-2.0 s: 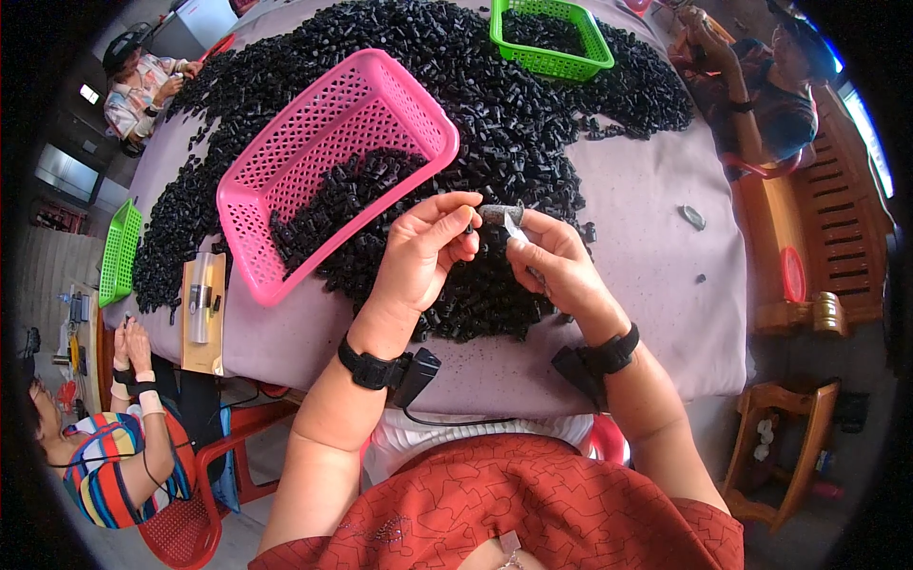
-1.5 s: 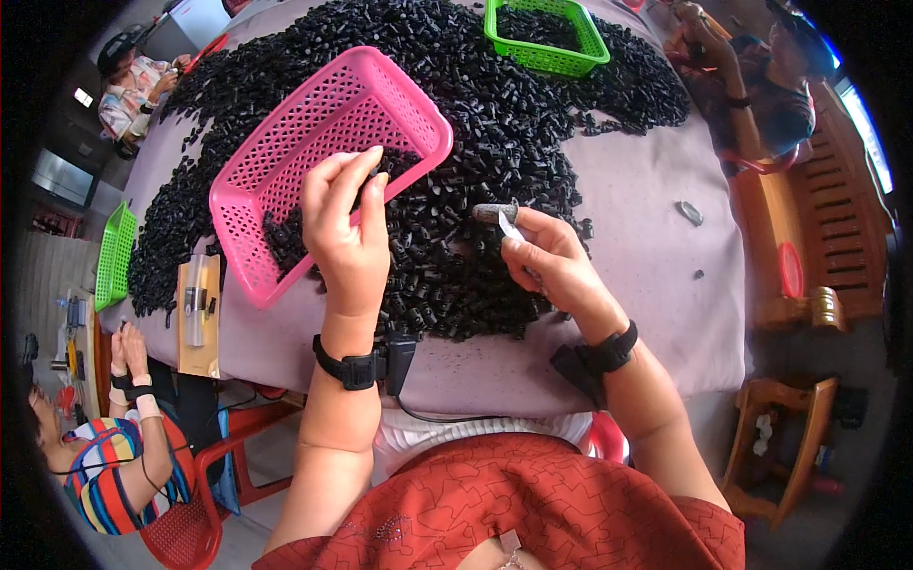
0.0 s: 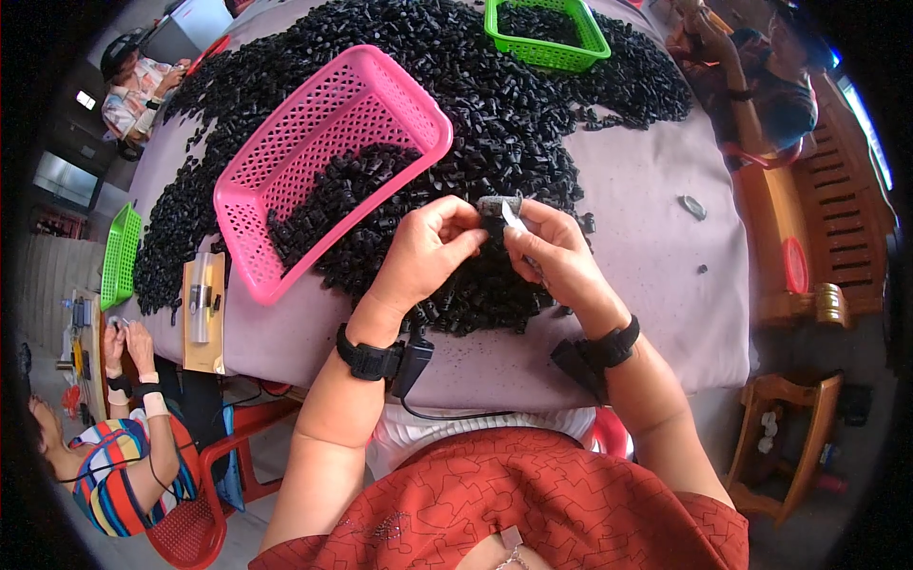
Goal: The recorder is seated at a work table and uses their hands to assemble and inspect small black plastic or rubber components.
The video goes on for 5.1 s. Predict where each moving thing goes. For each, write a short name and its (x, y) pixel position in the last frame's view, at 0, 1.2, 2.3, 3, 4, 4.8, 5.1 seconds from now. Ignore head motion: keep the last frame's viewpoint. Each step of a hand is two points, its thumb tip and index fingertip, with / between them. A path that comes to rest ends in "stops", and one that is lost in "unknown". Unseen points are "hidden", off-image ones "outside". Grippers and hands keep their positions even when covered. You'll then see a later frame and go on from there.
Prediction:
small trimming knife: (518, 229) (519, 229) (505, 247) (505, 246) (501, 245) (508, 240) (504, 251)
left hand: (480, 232)/(480, 224) (484, 220)/(483, 212) (473, 218)/(481, 220) stops
right hand: (507, 228)/(490, 215) (505, 229)/(491, 213) (499, 253)/(481, 197) (500, 256)/(476, 208) (497, 248)/(473, 228) (503, 252)/(478, 230) (499, 260)/(472, 219)

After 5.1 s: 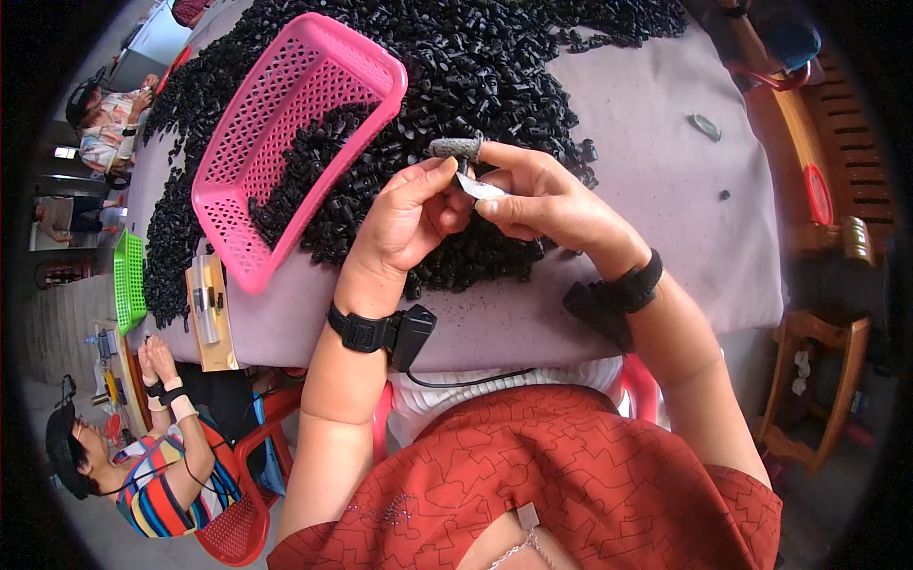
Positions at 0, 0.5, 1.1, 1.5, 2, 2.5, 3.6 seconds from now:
small trimming knife: (486, 192) (486, 190) (490, 179) (487, 195) (491, 179) (499, 167) (642, 220)
left hand: (446, 157)/(462, 170) (442, 157)/(461, 167) (444, 160)/(466, 170) (441, 162)/(458, 171) (450, 159)/(465, 170) (329, 99)/(318, 86) unknown
right hand: (480, 203)/(447, 163) (479, 196)/(453, 176) (481, 187)/(454, 174) (480, 211)/(443, 163) (486, 192)/(448, 162) (497, 184)/(458, 131) (634, 228)/(607, 188)

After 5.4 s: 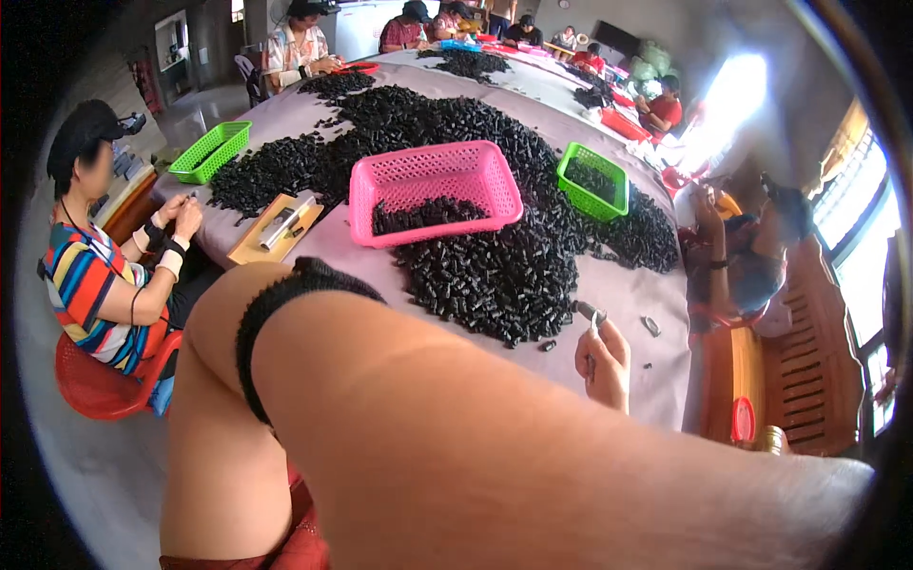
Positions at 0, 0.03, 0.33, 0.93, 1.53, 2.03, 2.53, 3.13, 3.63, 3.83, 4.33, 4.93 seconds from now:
small trimming knife: (595, 331) (595, 328) (595, 331) (594, 329) (590, 331) (579, 333) (585, 303) (566, 272) (535, 286) (529, 295) stops
right hand: (592, 327)/(583, 310) (591, 324)/(582, 308) (591, 328)/(583, 309) (591, 326)/(583, 309) (588, 326)/(579, 313) (571, 332)/(570, 314) (581, 305)/(579, 291) (564, 275)/(562, 281) (535, 285)/(534, 260) (525, 297)/(525, 269) stops

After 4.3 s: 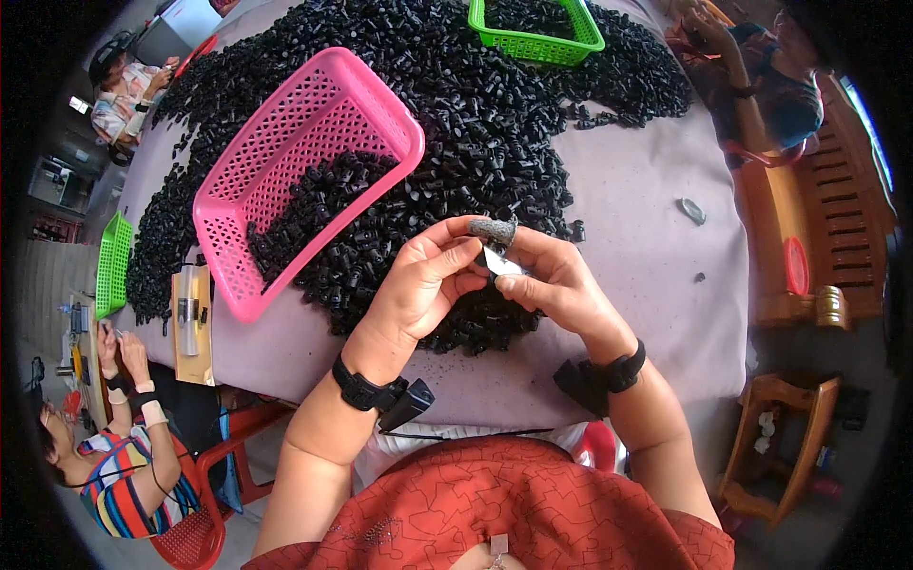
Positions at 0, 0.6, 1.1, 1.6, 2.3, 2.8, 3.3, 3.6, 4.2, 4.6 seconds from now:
small trimming knife: (506, 268) (506, 277) (506, 274) (507, 276) (507, 271) (514, 270) (517, 266) (524, 266) (551, 234) (554, 230)
left hand: (466, 239)/(481, 221) (473, 242)/(486, 221) (475, 243)/(485, 222) (476, 244)/(485, 223) (473, 241)/(486, 219) (482, 242)/(494, 223) (483, 239)/(492, 215) (480, 235)/(486, 212) (454, 321)/(470, 265) (95, 270)/(128, 161)
right hand: (499, 281)/(482, 230) (499, 290)/(478, 232) (500, 287)/(477, 235) (501, 285)/(476, 237) (498, 282)/(476, 228) (506, 277)/(484, 227) (510, 275)/(487, 228) (517, 271)/(490, 227) (544, 221)/(523, 195) (546, 215)/(529, 212)

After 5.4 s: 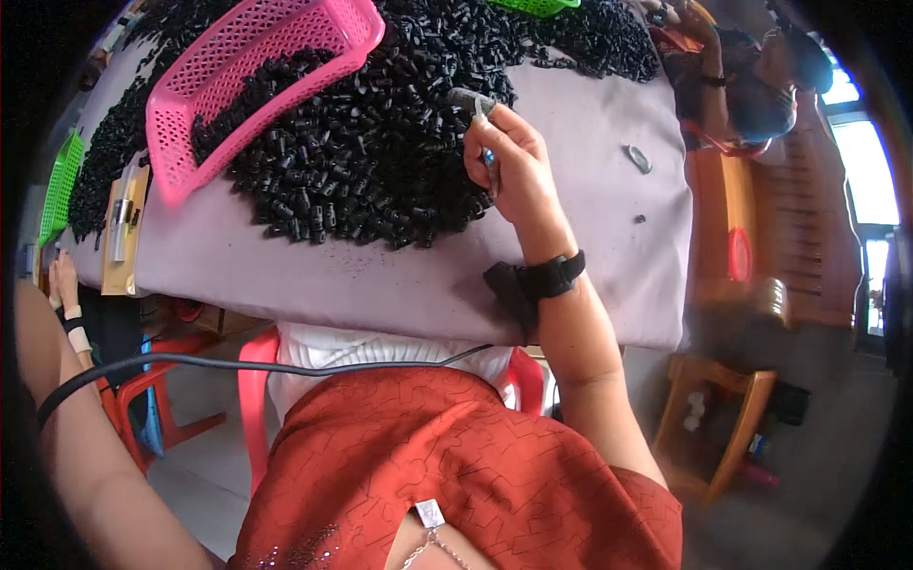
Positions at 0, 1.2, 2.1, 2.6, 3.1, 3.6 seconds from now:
small trimming knife: (484, 131) (501, 132) (481, 138) (466, 146) (456, 151) (446, 165)
right hand: (484, 121)/(466, 113) (492, 121)/(479, 112) (468, 136)/(457, 117) (449, 156)/(445, 123) (451, 152)/(445, 116) (439, 172)/(432, 119)

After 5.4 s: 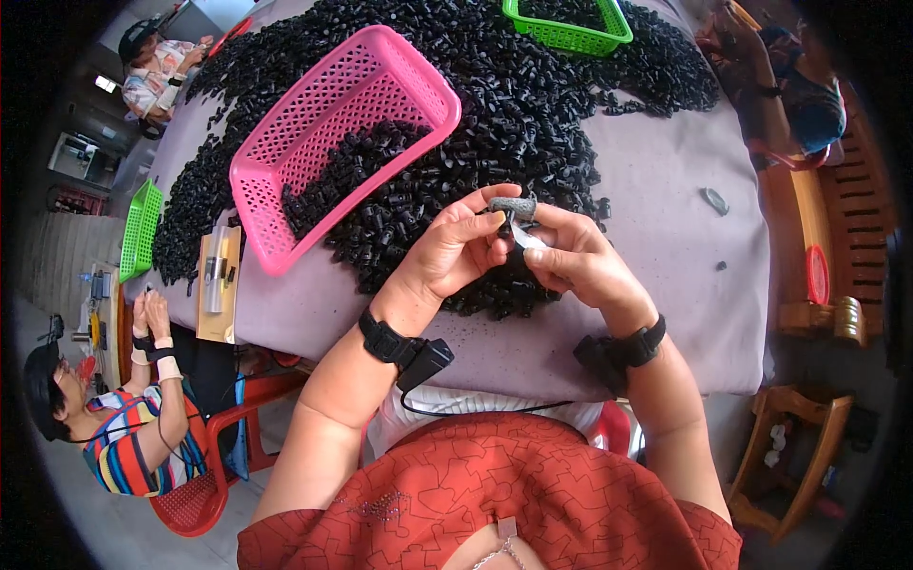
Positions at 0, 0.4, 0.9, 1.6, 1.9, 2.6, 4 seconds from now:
small trimming knife: (531, 242) (531, 250) (534, 236) (552, 220) (557, 220) (555, 221) (542, 211)
left hand: (497, 215)/(517, 189) (498, 215)/(517, 188) (500, 215)/(525, 189) (505, 209)/(515, 166) outside/(774, 551) outside/(767, 562) outside
right hand: (529, 245)/(503, 211) (529, 255)/(499, 211) (528, 244)/(500, 215) (543, 221)/(519, 196) (546, 217)/(525, 191) (544, 215)/(521, 191) (535, 216)/(533, 226)

